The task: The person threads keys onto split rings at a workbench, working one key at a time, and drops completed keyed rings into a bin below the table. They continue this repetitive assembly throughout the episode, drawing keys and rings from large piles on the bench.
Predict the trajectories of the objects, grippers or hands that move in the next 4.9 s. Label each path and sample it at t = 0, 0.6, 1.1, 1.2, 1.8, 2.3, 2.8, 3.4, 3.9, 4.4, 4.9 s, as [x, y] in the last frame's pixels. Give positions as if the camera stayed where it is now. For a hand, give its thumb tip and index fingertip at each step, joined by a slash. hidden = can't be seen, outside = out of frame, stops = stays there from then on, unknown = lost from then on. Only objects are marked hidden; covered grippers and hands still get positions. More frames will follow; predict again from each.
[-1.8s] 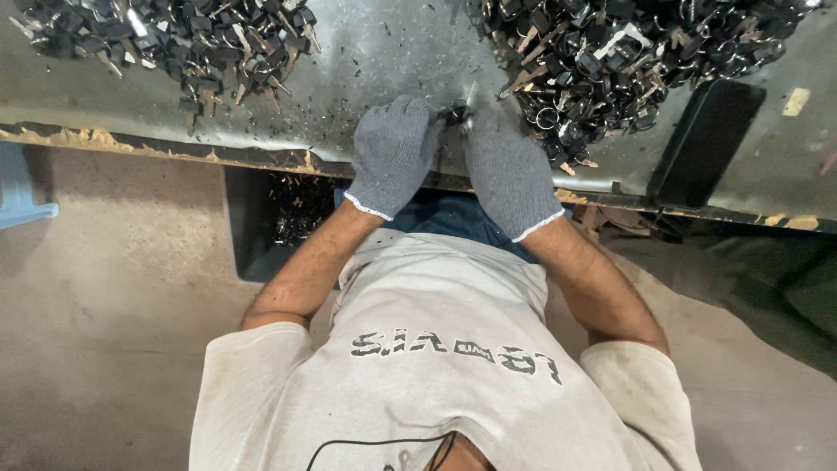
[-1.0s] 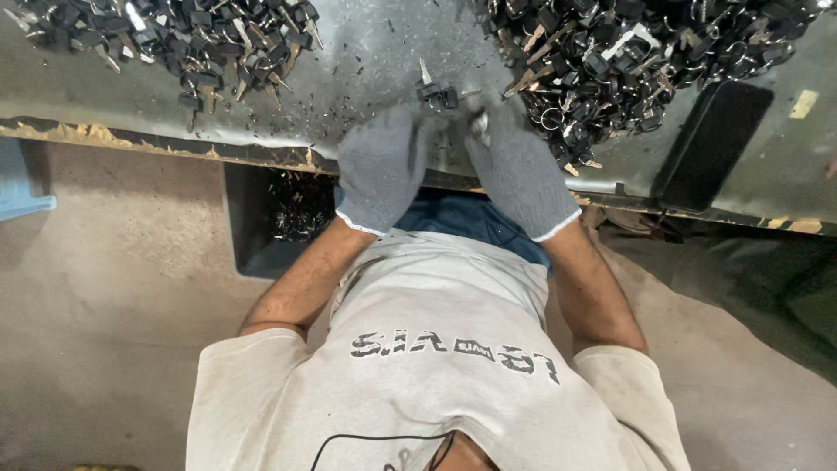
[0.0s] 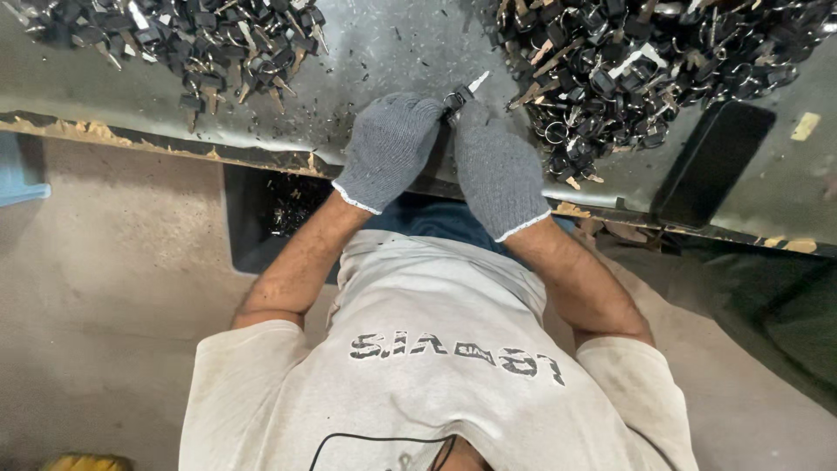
black-headed keys on a ring: [458, 98] [444, 79] hidden hidden hidden hidden hidden hidden hidden hidden hidden
black-headed keys on a ring: hidden hidden hidden [432, 38] [453, 96] [457, 92] [464, 121] [466, 98] [470, 105] [463, 95] [464, 90]
small metal hand tool: [452, 119] [460, 113] [465, 134] [460, 147] [461, 119] [461, 118] [444, 158] hidden hidden [475, 116] [472, 112]
left hand: [434, 125]/[437, 110] [413, 88]/[407, 58] outside [437, 49]/[425, 46] [435, 129]/[442, 105] [435, 129]/[443, 112] [457, 103]/[481, 83] [442, 119]/[441, 103] [437, 131]/[448, 104] [443, 116]/[438, 74] [437, 116]/[444, 74]
right hand: [465, 131]/[477, 126] [455, 135]/[473, 113] [462, 144]/[482, 103] [458, 161]/[481, 106] [455, 140]/[476, 123] [472, 133]/[487, 122] [447, 169]/[464, 150] [462, 123]/[480, 115] [477, 131]/[484, 126] [470, 136]/[491, 97] [465, 135]/[488, 106]

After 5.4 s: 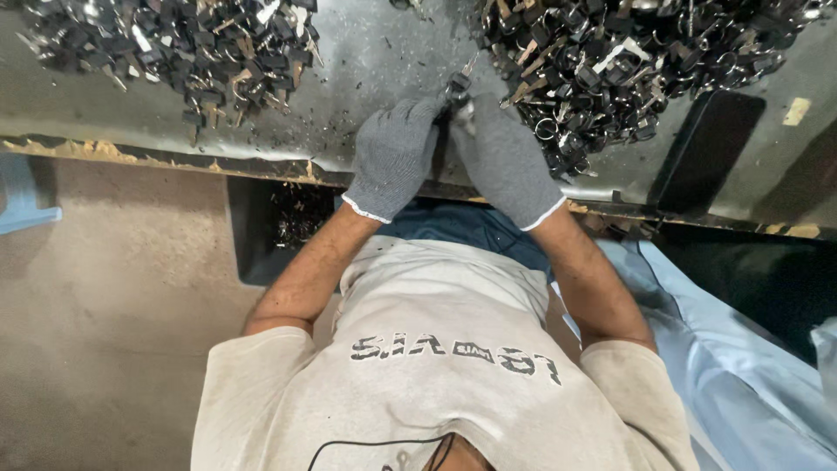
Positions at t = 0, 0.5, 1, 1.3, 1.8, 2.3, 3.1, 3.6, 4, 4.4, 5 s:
black-headed keys on a ring: [456, 92] [454, 109] hidden hidden hidden hidden hidden hidden hidden hidden hidden
black-headed keys on a ring: hidden hidden [440, 22] [461, 105] [454, 101] [452, 96] [447, 103] [450, 99] stops
small metal hand tool: [464, 116] [450, 128] [449, 140] [470, 130] [455, 117] [468, 116] [462, 115] [459, 114] [453, 124] [461, 137] [456, 117]
left hand: [431, 125]/[434, 102] [436, 132]/[427, 129] [440, 58]/[442, 48] [436, 124]/[436, 106] [432, 123]/[439, 96] [435, 120]/[436, 79] [424, 130]/[437, 107] [431, 124]/[430, 73] [432, 131]/[447, 98] [438, 138]/[427, 134] [442, 141]/[435, 138]
right hand: [456, 134]/[475, 110] [453, 151]/[468, 130] [444, 159]/[458, 107] [466, 152]/[487, 119] [458, 129]/[474, 109] [461, 132]/[478, 103] [461, 143]/[471, 106] [458, 134]/[477, 104] [449, 140]/[458, 118] [469, 154]/[481, 135] [456, 137]/[472, 101]

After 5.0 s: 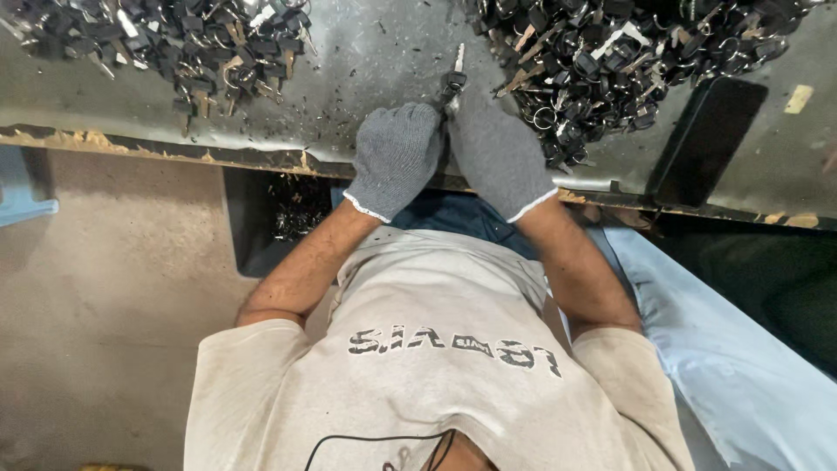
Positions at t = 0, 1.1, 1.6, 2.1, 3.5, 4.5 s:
black-headed keys on a ring: [452, 86] [456, 93] [434, 76] hidden hidden hidden
black-headed keys on a ring: hidden hidden hidden hidden [453, 95] [437, 79]
small metal hand tool: [452, 106] [455, 110] [457, 111] [458, 130] [456, 106] [477, 114]
left hand: [438, 130]/[431, 127] [435, 122]/[436, 99] [411, 86]/[411, 58] outside [431, 120]/[438, 101] [431, 107]/[428, 73]
right hand: [452, 126]/[469, 89] [462, 125]/[471, 105] [448, 137]/[466, 95] [452, 141]/[468, 91] [459, 125]/[466, 104] [465, 136]/[486, 106]

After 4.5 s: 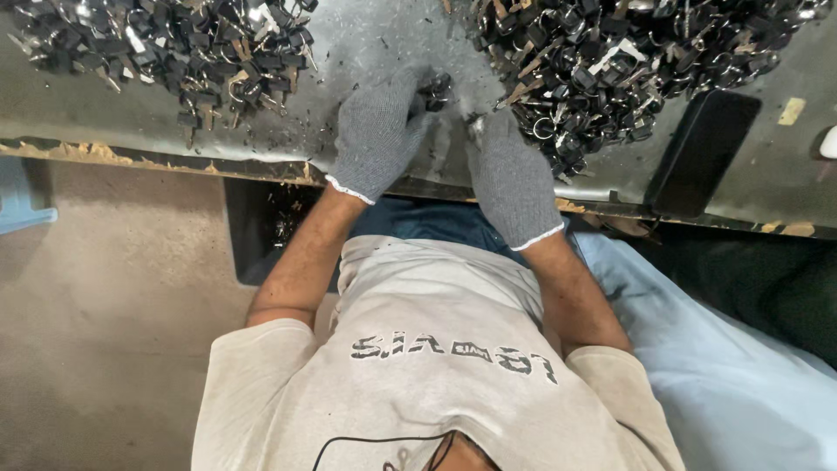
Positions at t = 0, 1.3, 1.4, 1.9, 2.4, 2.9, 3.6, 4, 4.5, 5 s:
black-headed keys on a ring: [437, 92] [450, 109] [447, 102] [450, 92] [449, 115] [445, 109] hidden hidden hidden hidden
small metal hand tool: [476, 126] [453, 120] [455, 117] [446, 125] [454, 140] [439, 135] [452, 126] [475, 124] [463, 121] [471, 130]
left hand: [432, 118]/[428, 85] [431, 131]/[437, 113] [432, 128]/[435, 105] [428, 128]/[439, 95] [427, 125]/[425, 104] [422, 141]/[432, 112] outside [436, 129]/[447, 93] [428, 136]/[436, 114] [440, 139]/[439, 118]
right hand: [465, 146]/[485, 118] [456, 136]/[475, 107] [455, 135]/[472, 117] [445, 141]/[458, 118] [461, 152]/[475, 119] [440, 152]/[457, 132] [451, 152]/[470, 120] [469, 151]/[487, 126] [462, 139]/[478, 120] [464, 151]/[482, 98]

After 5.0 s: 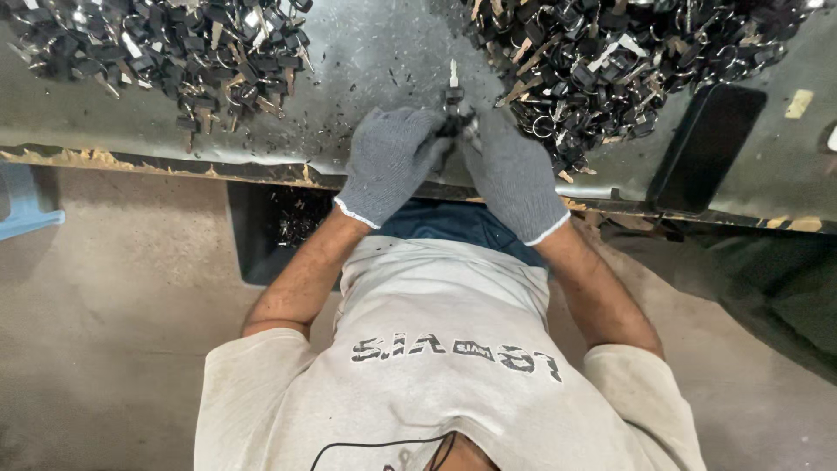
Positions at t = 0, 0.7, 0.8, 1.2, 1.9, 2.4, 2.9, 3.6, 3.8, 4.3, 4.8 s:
black-headed keys on a ring: [452, 107] [453, 89] [453, 92] [453, 92] [449, 92] [451, 87] [450, 118] hidden hidden hidden hidden
black-headed keys on a ring: hidden hidden hidden hidden hidden hidden hidden hidden [473, 26] [432, 101] [453, 113]
small metal hand tool: [471, 128] [455, 116] [457, 117] [466, 119] [457, 118] [452, 117] [448, 141] [455, 139] [456, 139] [461, 138] [454, 131]
left hand: [439, 137]/[438, 116] [433, 121]/[433, 100] [430, 124]/[434, 103] [434, 124]/[436, 104] [425, 135]/[442, 104] [431, 125]/[429, 110] [433, 149]/[429, 147] outside [499, 39]/[486, 4] [429, 126]/[425, 87] [427, 137]/[427, 113]
right hand: [464, 149]/[481, 95] [450, 135]/[474, 90] [455, 130]/[476, 90] [457, 137]/[471, 83] [455, 140]/[462, 118] [456, 131]/[476, 104] [453, 151]/[467, 109] [456, 147]/[470, 112] [467, 160]/[477, 116] [457, 155]/[477, 109] [449, 151]/[464, 123]

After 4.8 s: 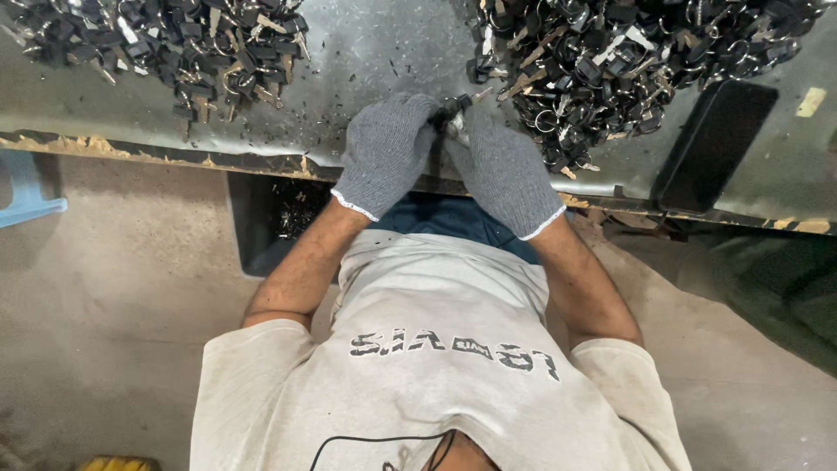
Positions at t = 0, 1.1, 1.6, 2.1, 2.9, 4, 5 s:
black-headed keys on a ring: [455, 106] [445, 90] [453, 98] [450, 124] [447, 96] [454, 91] [462, 116]
small metal hand tool: [456, 124] [447, 127] [442, 147] [439, 165] [460, 118] [460, 121] hidden
left hand: [429, 130]/[429, 105] [427, 129]/[440, 94] [434, 139]/[429, 136] [448, 108]/[466, 77] [438, 131]/[444, 104] [436, 132]/[442, 94] [444, 139]/[433, 138]
right hand: [451, 144]/[466, 116] [450, 138]/[463, 97] [458, 142]/[478, 115] [448, 168]/[461, 133] [466, 134]/[490, 100] [453, 135]/[468, 106] [473, 139]/[482, 128]

